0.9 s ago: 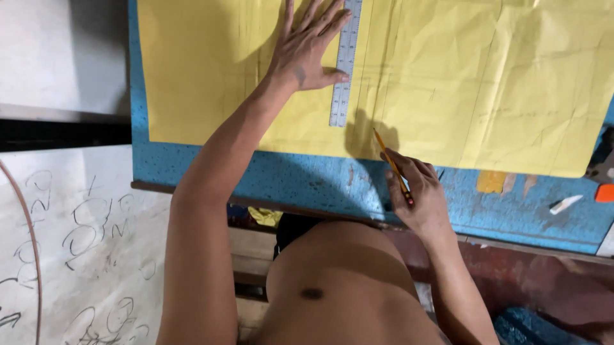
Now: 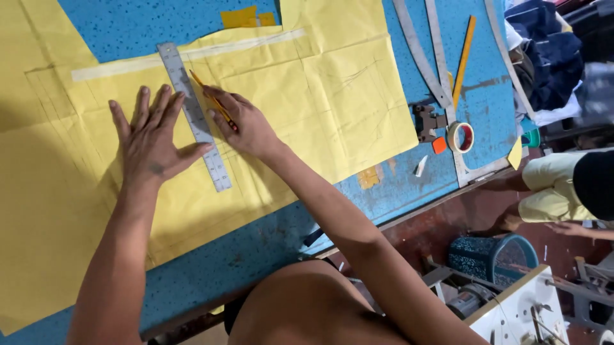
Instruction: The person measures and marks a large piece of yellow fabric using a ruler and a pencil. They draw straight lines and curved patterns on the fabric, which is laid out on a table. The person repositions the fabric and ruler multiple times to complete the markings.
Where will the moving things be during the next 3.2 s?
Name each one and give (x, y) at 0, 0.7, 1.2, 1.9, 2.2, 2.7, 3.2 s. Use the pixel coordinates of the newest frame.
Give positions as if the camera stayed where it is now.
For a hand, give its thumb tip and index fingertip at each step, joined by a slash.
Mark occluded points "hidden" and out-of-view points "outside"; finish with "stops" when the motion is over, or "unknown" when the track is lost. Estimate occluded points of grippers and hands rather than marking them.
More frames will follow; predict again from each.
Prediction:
yellow pencil: (214, 101) (212, 95) (207, 88) (200, 85) (201, 83) (212, 89) (305, 106)
right hand: (210, 112)/(206, 88) (208, 103)/(205, 82) (202, 97)/(201, 77) (195, 92)/(194, 71) (196, 93)/(195, 71) (205, 102)/(200, 77) (298, 116)/(297, 94)

